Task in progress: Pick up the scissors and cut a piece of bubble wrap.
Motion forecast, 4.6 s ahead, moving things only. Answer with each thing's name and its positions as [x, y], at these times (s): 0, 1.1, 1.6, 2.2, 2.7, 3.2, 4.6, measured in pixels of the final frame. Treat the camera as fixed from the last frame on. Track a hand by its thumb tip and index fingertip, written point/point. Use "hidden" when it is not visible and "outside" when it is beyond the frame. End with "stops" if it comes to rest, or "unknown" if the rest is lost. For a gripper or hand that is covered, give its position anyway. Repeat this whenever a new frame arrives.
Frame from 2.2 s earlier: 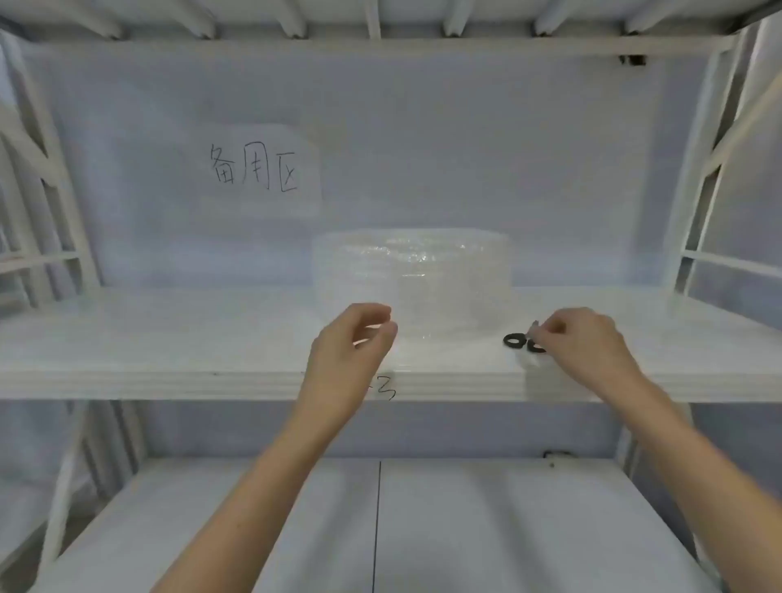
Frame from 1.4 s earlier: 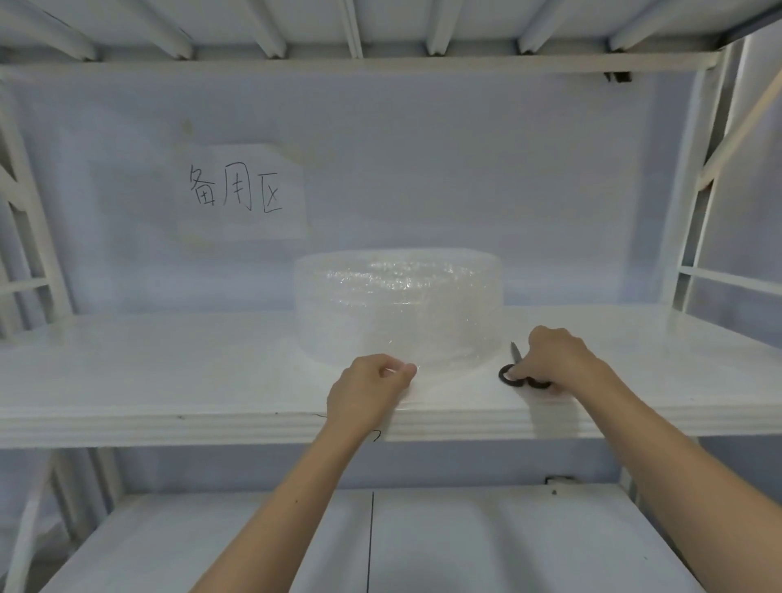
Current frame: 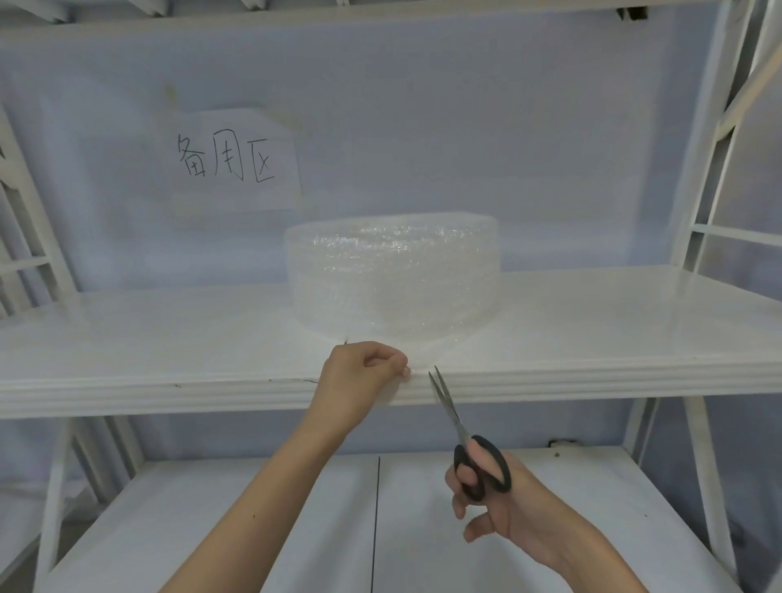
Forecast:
black-handled scissors: [468, 445] [435, 396] [428, 384] [422, 379] [421, 380] [414, 362] [417, 361]
left hand: [402, 356]/[410, 364] [398, 358]/[404, 366] [404, 366]/[408, 376] [384, 319]/[390, 343] [387, 328]/[397, 344] [394, 333]/[400, 352] [384, 309]/[398, 327]
right hand: [455, 437]/[473, 485] [425, 405]/[450, 434] [421, 386]/[439, 419] [411, 385]/[433, 415] [412, 383]/[431, 419] [404, 364]/[424, 400] [407, 365]/[426, 402]

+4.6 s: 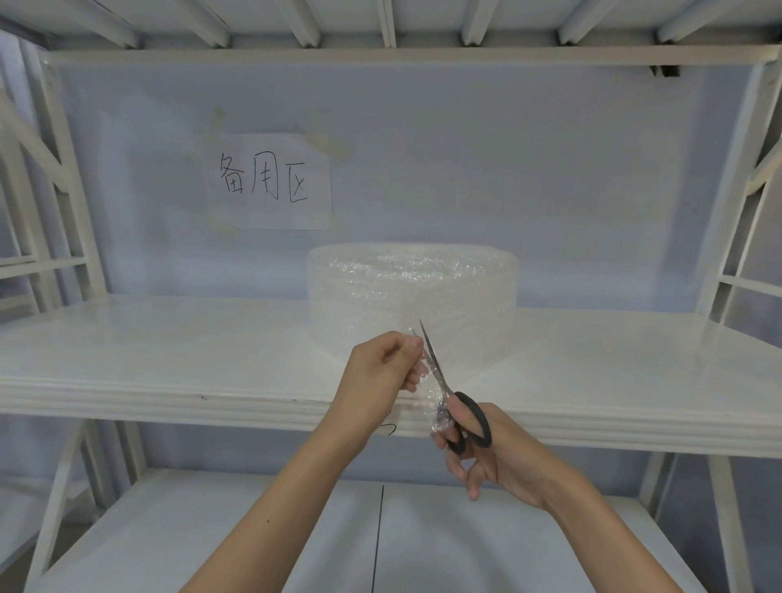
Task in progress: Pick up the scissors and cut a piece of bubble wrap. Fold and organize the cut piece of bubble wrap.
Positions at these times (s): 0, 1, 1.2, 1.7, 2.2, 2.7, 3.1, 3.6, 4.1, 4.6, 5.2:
black-handled scissors: [451, 397] [445, 367] [438, 356] [470, 300] [537, 354] [529, 370] [540, 377] stops
small piece of bubble wrap: [434, 397] [434, 410] [431, 413] [376, 415] [349, 404] [340, 401] [311, 372] [278, 380] [287, 379] [291, 379] [295, 377]
left hand: [416, 340]/[428, 359] [431, 358]/[437, 379] [429, 358]/[438, 381] [379, 365]/[392, 379] [341, 356]/[357, 357] [330, 363]/[348, 349] [321, 350]/[307, 348] [285, 348]/[286, 339] [287, 352]/[292, 342] [289, 355]/[295, 346] [294, 352]/[300, 347]
right hand: [439, 399]/[453, 439] [435, 365]/[440, 404] [427, 354]/[434, 396] [442, 299]/[441, 331] [520, 357]/[548, 388] [528, 356]/[545, 372] [357, 332]/[364, 368] [276, 349]/[285, 371] [288, 360]/[288, 369] [289, 359]/[289, 370] [288, 366]/[294, 373]

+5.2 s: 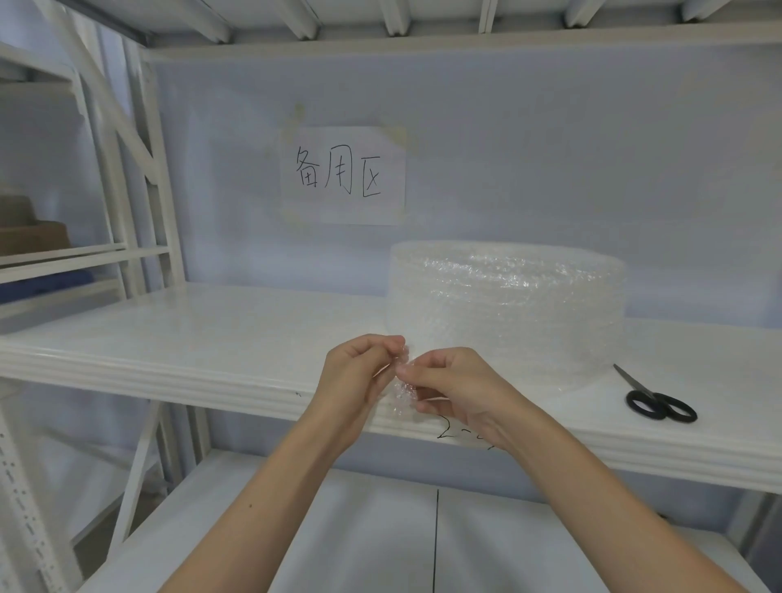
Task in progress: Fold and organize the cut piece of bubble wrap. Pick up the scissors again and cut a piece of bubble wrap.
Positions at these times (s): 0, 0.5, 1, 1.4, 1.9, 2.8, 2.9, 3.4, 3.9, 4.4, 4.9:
black-handled scissors: [655, 400] [655, 400] [655, 400] [655, 400] [655, 400] [655, 400] [655, 400] [635, 393] [678, 418] [687, 432] [609, 490]
small piece of bubble wrap: [402, 383] [412, 368] [412, 363] [408, 360] [361, 348] [321, 345] stops
left hand: [393, 355]/[406, 351] [412, 351]/[413, 360] [412, 368]/[410, 372] [406, 377]/[400, 376] [348, 359]/[344, 358] [290, 343]/[299, 350] [292, 336]/[301, 345] [477, 363]/[477, 375] [529, 384]/[533, 392] [544, 413]/[544, 415] [536, 407]/[542, 417]
right hand: [393, 370]/[397, 377] [406, 337]/[409, 348] [406, 336]/[408, 343] [409, 332]/[408, 329] [372, 330]/[373, 325] [351, 326]/[348, 337] [400, 329]/[399, 348] [640, 391]/[662, 406] [684, 421]/[712, 420] [693, 465]/[670, 474] [607, 509]/[628, 543]

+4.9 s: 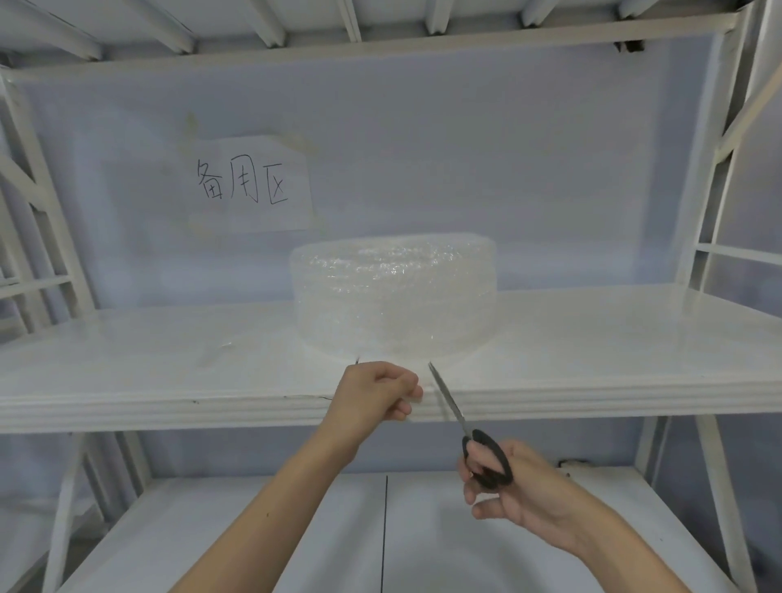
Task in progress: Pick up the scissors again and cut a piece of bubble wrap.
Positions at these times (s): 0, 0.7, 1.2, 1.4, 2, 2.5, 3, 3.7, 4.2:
black-handled scissors: [473, 438] [450, 414] [437, 407] [439, 402] [423, 391] [428, 385] [416, 362] [401, 340] [388, 321]
small piece of bubble wrap: hidden hidden hidden hidden [397, 384] [409, 381] [410, 391] [391, 390] [402, 411]
left hand: [410, 377]/[417, 386] [418, 376]/[423, 381] [409, 378]/[413, 384] [413, 392]/[418, 396] [379, 352]/[388, 370] [396, 346]/[403, 364] [399, 352]/[405, 369] [385, 359]/[382, 380] [393, 380]/[395, 400]
right hand: [455, 451]/[474, 476] [443, 404]/[452, 449] [426, 417]/[442, 441] [431, 402]/[438, 432] [413, 390]/[433, 424] [416, 386]/[432, 417] [403, 358]/[404, 396] [389, 347]/[409, 379] [376, 324]/[400, 359]

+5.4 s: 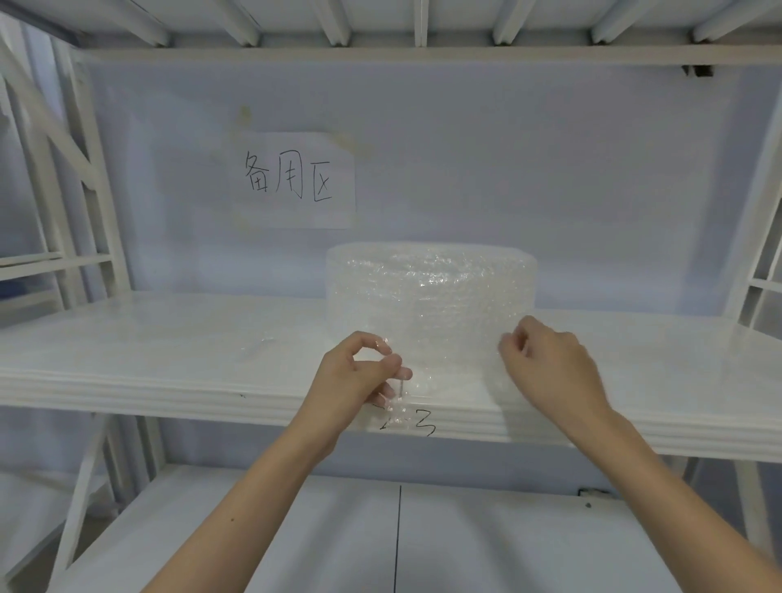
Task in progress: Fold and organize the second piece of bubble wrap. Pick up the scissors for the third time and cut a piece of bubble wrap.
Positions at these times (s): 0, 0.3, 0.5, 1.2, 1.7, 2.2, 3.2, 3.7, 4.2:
black-handled scissors: [539, 362] [556, 368] [556, 368] [556, 368] [556, 368] [556, 368] [556, 368] [556, 368] [548, 368]
small piece of bubble wrap: [397, 385] [376, 372] [364, 376] [345, 370] [349, 379] [349, 367] [266, 346] [280, 344] [280, 344]
left hand: [398, 357]/[391, 354] [381, 347]/[378, 346] [363, 349]/[367, 338] [323, 354]/[347, 340] [345, 352]/[351, 342] [341, 366]/[342, 346] [201, 367]/[215, 357] [250, 365]/[266, 358] [409, 360]/[409, 359]
right hand: [511, 336]/[519, 355] [379, 366]/[381, 371] [370, 368]/[369, 369] [342, 357]/[339, 357] [352, 354]/[345, 360] [352, 337]/[351, 349] [278, 331]/[282, 335] [314, 347]/[314, 366] [552, 352]/[580, 377]

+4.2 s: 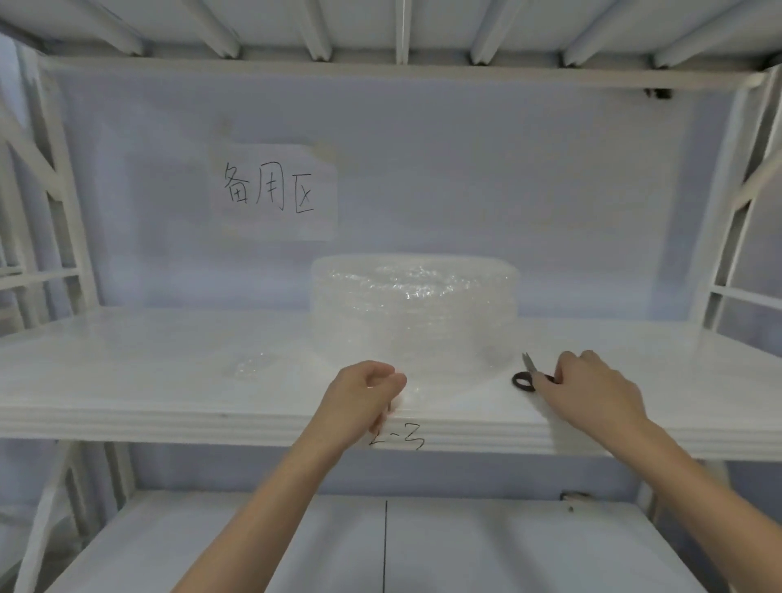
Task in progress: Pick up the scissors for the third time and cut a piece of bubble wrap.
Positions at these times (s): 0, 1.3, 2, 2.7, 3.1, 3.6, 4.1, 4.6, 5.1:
black-handled scissors: [533, 377] [558, 439] [468, 454] [462, 428] [461, 407] [461, 385] [483, 413] [498, 467] [476, 408]
left hand: [400, 374]/[399, 372] [450, 394]/[453, 408] [444, 395]/[445, 400] [456, 411]/[457, 413] [470, 425]/[467, 427] [478, 433]/[474, 433] [453, 405]/[455, 406] [446, 391]/[450, 392] [465, 438]/[468, 446]
right hand: [538, 361]/[565, 385] [571, 454]/[581, 486] [492, 434]/[495, 495] [481, 423]/[488, 464] [485, 401]/[474, 448] [487, 382]/[466, 427] [511, 412]/[498, 462] [520, 469]/[514, 518] [512, 407]/[484, 463]

